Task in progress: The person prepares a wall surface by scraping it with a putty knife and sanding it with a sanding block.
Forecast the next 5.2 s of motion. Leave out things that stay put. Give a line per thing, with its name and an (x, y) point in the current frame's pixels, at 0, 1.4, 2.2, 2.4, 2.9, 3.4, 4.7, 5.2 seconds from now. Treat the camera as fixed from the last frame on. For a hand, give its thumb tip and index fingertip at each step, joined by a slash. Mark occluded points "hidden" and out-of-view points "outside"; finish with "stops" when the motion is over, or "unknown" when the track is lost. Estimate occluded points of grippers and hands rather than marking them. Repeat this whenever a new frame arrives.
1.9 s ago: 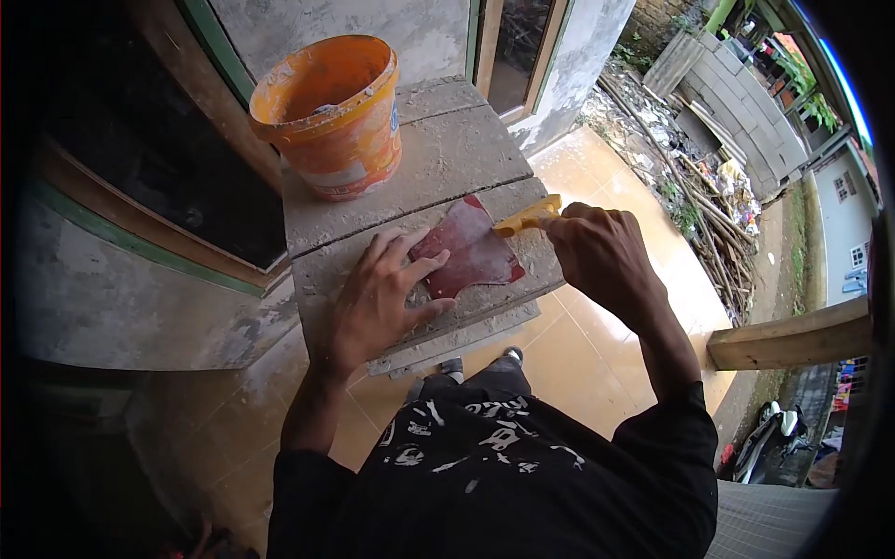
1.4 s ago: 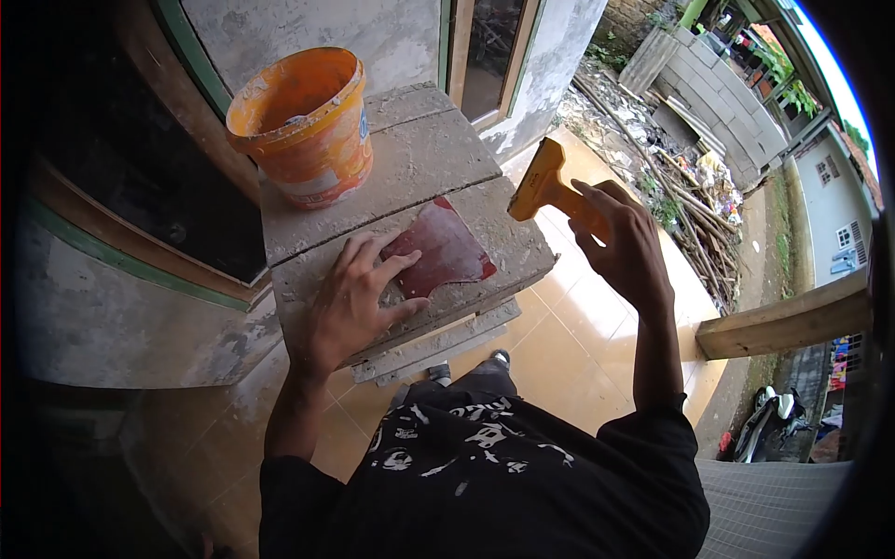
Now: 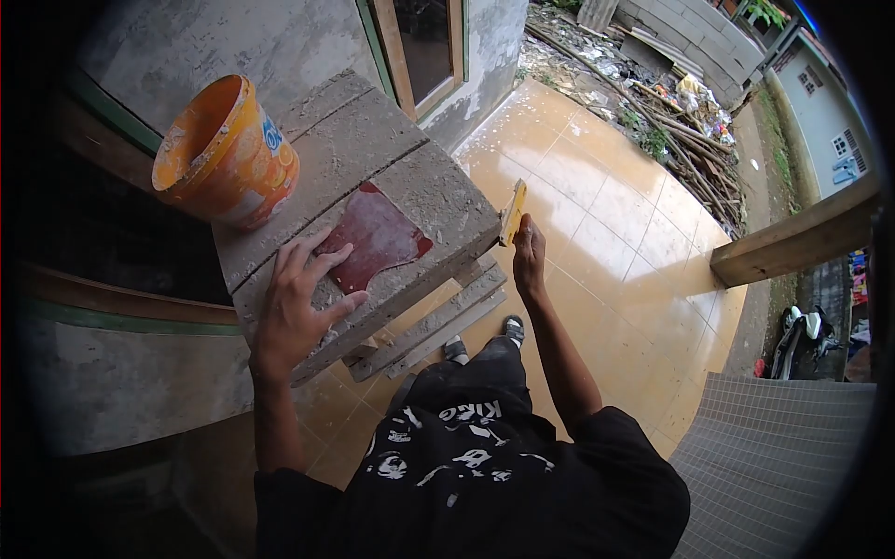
yellow T-shaped scraper: (515, 215) (504, 256) (541, 282) (542, 290) (529, 271) (514, 264) (526, 284) (525, 281)
left hand: (360, 298)/(345, 245) (361, 302)/(345, 251) (365, 297)/(342, 252) (366, 298)/(342, 254) (365, 299)/(341, 253) (364, 297)/(338, 253) (365, 294)/(334, 231) (357, 304)/(327, 244)
right hand: (527, 217)/(515, 236) (520, 253)/(516, 266) (551, 296)/(539, 310) (549, 302)/(535, 311) (523, 288)/(523, 285) (509, 284)/(517, 259) (525, 297)/(506, 288) (511, 298)/(517, 264)

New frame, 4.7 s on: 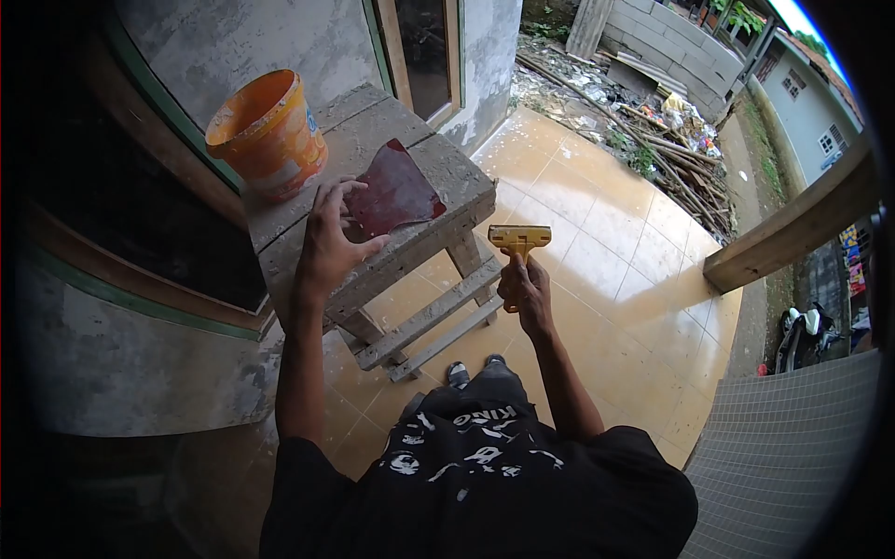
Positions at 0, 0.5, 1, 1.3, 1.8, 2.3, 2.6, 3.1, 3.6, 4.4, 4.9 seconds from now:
yellow T-shaped scraper: (519, 246) (516, 234) (515, 219) (516, 215) (521, 224) (509, 224) (506, 225) (502, 236) (534, 229) (506, 219) (525, 227)
left hand: (383, 239)/(363, 184) (377, 244)/(358, 190) (375, 246)/(359, 195) (374, 243)/(361, 192) (374, 246)/(363, 201) stops
right hand: (518, 254)/(501, 253) (505, 249)/(509, 220) (521, 237)/(520, 205) (518, 232)/(518, 197) (518, 246)/(520, 220) (504, 245)/(505, 220) (503, 245)/(504, 217) (507, 252)/(508, 222) (535, 235)/(520, 247) (512, 223)/(506, 249) (526, 229)/(520, 248)

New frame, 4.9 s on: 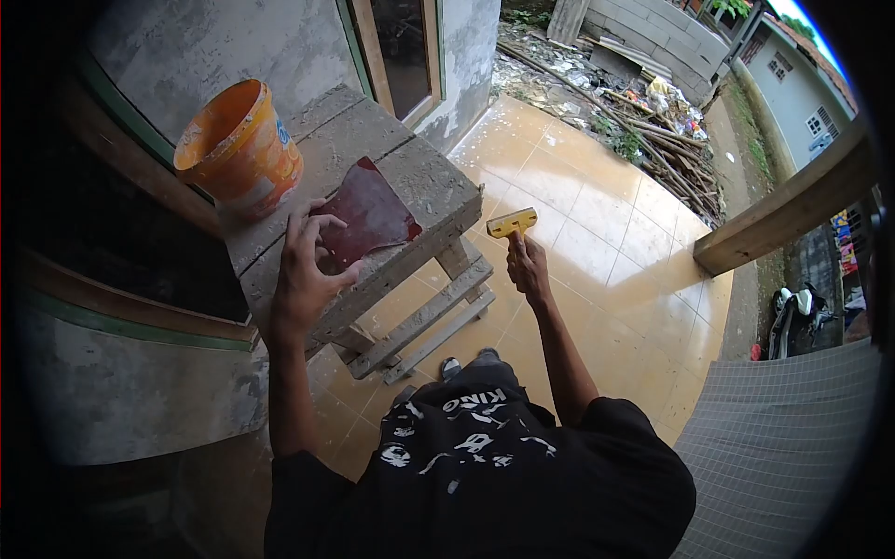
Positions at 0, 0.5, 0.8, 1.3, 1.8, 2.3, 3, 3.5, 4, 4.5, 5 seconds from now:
dark red plastic putty spreader: (366, 211) (365, 212) (368, 210) (332, 194) (336, 207) (349, 210) (348, 208) (343, 218) (347, 223) (337, 255) (280, 320)
yellow T-shaped scraper: (513, 229) (517, 236) (521, 242) (501, 236) (453, 210) (439, 209) (443, 211) (447, 222) (429, 213) (403, 178) (308, 215)
left hand: (356, 267)/(341, 226) (353, 266)/(338, 227) (356, 259)/(328, 221) (342, 249)/(323, 215) (340, 256)/(335, 230) (339, 257)/(352, 254) (348, 250)/(354, 235) (336, 253)/(341, 236) (338, 259)/(347, 250) (331, 286)/(335, 277) (269, 352)/(271, 331)
right hand: (515, 231)/(509, 251) (517, 239)/(506, 255) (519, 251)/(510, 259) (493, 279)/(498, 252) (444, 251)/(460, 213) (449, 243)/(452, 195) (452, 245)/(454, 195) (456, 257)/(459, 212) (439, 248)/(442, 203) (411, 214)/(414, 172) (336, 238)/(316, 208)

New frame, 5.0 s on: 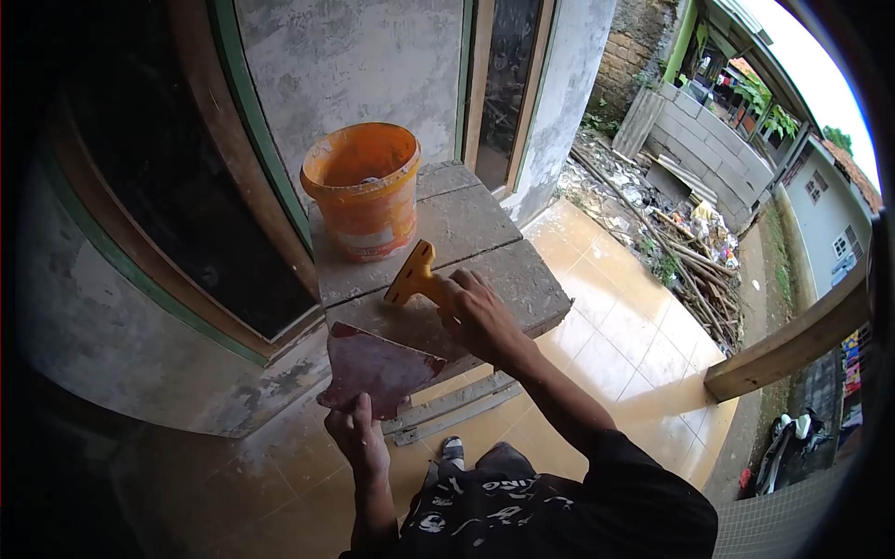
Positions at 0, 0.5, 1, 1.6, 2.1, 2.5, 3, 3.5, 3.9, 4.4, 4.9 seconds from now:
dark red plastic putty spreader: (375, 369) (495, 352) (654, 326) (638, 304) (635, 269) (627, 265) (537, 171) (375, 174) (380, 154) (367, 191) (364, 198)
left hand: (359, 396)/(358, 376) (486, 382)/(486, 389) (655, 351)/(655, 349) (527, 375)/(504, 406) (339, 232)/(294, 187) (364, 216)/(313, 167) (371, 235)/(317, 183) (376, 255)/(319, 205) (382, 258)/(327, 206) (387, 257)/(334, 205) (389, 257)/(339, 208)
right hand: (447, 311)/(436, 279) (537, 420)/(527, 391) (671, 350)/(668, 348) (644, 329)/(641, 322) (637, 302)/(639, 282) (632, 295)/(636, 281) (557, 200)/(558, 185) (415, 162)/(410, 159) (416, 153)/(408, 153) (393, 168)/(397, 170) (372, 185)/(378, 189)

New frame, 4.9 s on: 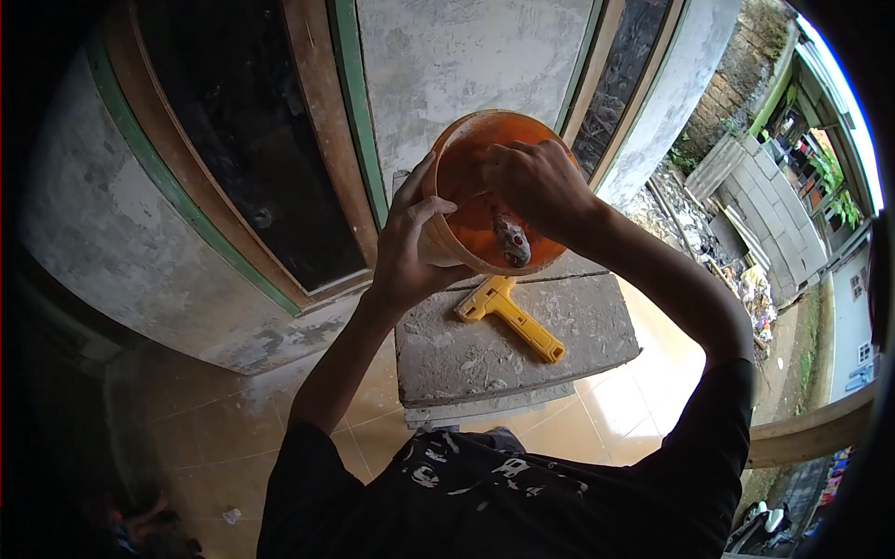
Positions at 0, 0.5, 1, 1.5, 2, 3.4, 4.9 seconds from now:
dark red plastic putty spreader: (475, 193) (479, 197) (562, 169) (673, 241) (708, 346) (708, 191) (715, 107)
orange plastic bucket: (492, 194) (486, 188) (465, 176) stops
left hand: (492, 268)/(456, 202) (487, 263)/(443, 193) (473, 227)/(425, 156) (459, 232)/(394, 159) (699, 358)/(693, 350) (678, 193)/(676, 193) (685, 54)/(695, 45)
right hand: (488, 181)/(493, 187) (510, 177)/(506, 177) (618, 173)/(597, 155) (677, 267)/(682, 254) (710, 364)/(707, 363) (713, 198)/(709, 200) (719, 112)/(716, 112)

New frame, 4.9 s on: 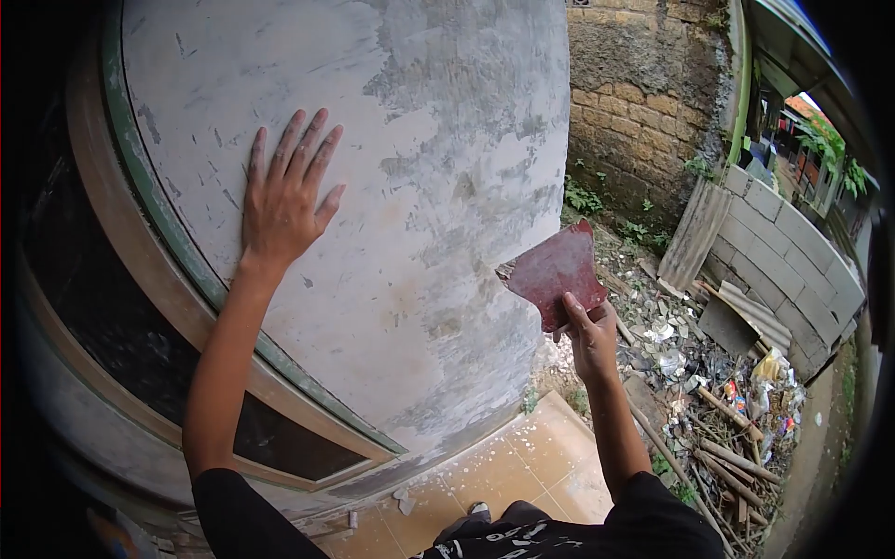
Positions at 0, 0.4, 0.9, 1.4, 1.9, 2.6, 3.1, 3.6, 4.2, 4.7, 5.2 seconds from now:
dark red plastic putty spreader: (555, 277) (593, 279) (622, 264) (611, 253) (596, 237) (569, 3) outside outside outside (523, 6) outside
left hand: (334, 183)/(339, 124) (415, 248)/(431, 189) (503, 183)/(521, 131) (497, 166)/(524, 125) (481, 182)/(509, 145) (387, 70)/(408, 16) stops
right hand: (569, 296)/(561, 295) (607, 296)/(602, 295) (631, 280)/(627, 279) (621, 267)/(617, 266) (607, 250)/(601, 251) (585, 13)/(584, 12) outside outside outside (554, 12)/(539, 8) outside

